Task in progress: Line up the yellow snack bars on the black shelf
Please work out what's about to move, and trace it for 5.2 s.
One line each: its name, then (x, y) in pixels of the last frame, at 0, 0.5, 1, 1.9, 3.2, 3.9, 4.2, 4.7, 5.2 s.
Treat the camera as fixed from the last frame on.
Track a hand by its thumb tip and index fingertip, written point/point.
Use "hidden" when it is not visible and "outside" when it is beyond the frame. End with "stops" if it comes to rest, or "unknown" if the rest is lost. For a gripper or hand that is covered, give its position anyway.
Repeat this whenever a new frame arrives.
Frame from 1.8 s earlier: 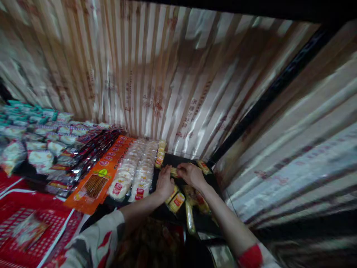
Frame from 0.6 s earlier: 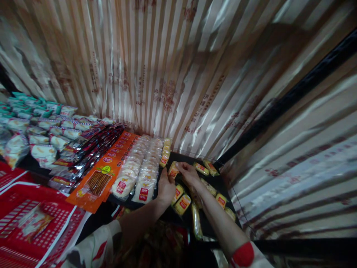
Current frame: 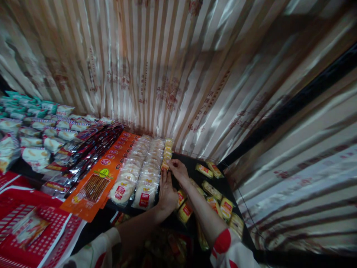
yellow snack bar: (202, 237) (202, 237) (202, 237) (202, 237) (202, 237) (202, 237) (201, 232) (206, 240) outside
left hand: (172, 190)/(171, 172) (171, 190)/(170, 172) (175, 221)/(178, 203) outside/(143, 266) outside outside outside outside (172, 267)/(170, 248)
right hand: (168, 161)/(169, 164) (169, 165)/(170, 165) (185, 210)/(182, 204) outside outside outside/(203, 259) (198, 242)/(204, 226) (212, 253)/(207, 234) outside/(181, 245)

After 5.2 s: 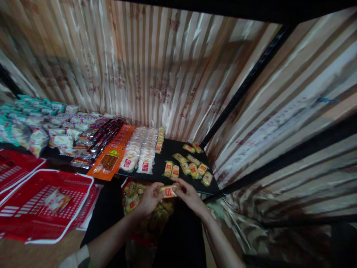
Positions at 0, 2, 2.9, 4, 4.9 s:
yellow snack bar: (168, 192) (159, 150) stops
yellow snack bar: (168, 168) (168, 168) (168, 168) (160, 154) (159, 154)
left hand: (165, 192)/(164, 186) (162, 160)/(162, 155) (162, 169)/(167, 166) (162, 172)/(161, 159) (169, 175)/(170, 170)
right hand: (173, 188)/(170, 181) (165, 151)/(166, 147) (172, 167)/(166, 160) (162, 156)/(161, 155) (180, 166)/(179, 164)

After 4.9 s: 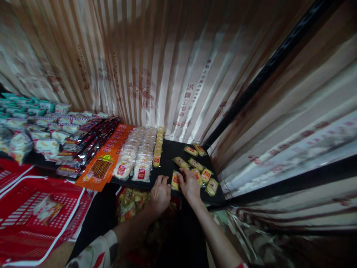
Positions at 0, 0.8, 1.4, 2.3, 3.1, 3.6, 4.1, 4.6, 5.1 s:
yellow snack bar: (176, 180) (164, 173) (157, 165) (157, 165) (157, 165) (157, 165) (157, 165) hidden hidden
yellow snack bar: (181, 163) (181, 163) (181, 163) (180, 162) (176, 172) (177, 161) (159, 172) (159, 168) (157, 166)
left hand: (168, 185)/(169, 177) (160, 185)/(162, 172) (156, 184)/(158, 168) (157, 186)/(160, 171) (171, 177)/(171, 172) (173, 172)/(170, 162) (159, 187)/(158, 171) stops
right hand: (181, 174)/(179, 170) (165, 176)/(167, 171) (161, 169)/(159, 164) (182, 167)/(183, 159) (182, 165)/(181, 172) (176, 165)/(177, 167) (160, 173)/(161, 170) (160, 171)/(162, 165) (160, 170)/(159, 165)

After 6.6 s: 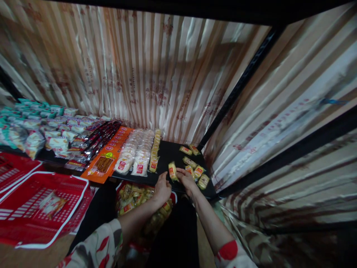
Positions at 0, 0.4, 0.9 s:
left hand: (167, 184)/(167, 172) (171, 179)/(169, 169) (167, 175)/(174, 168)

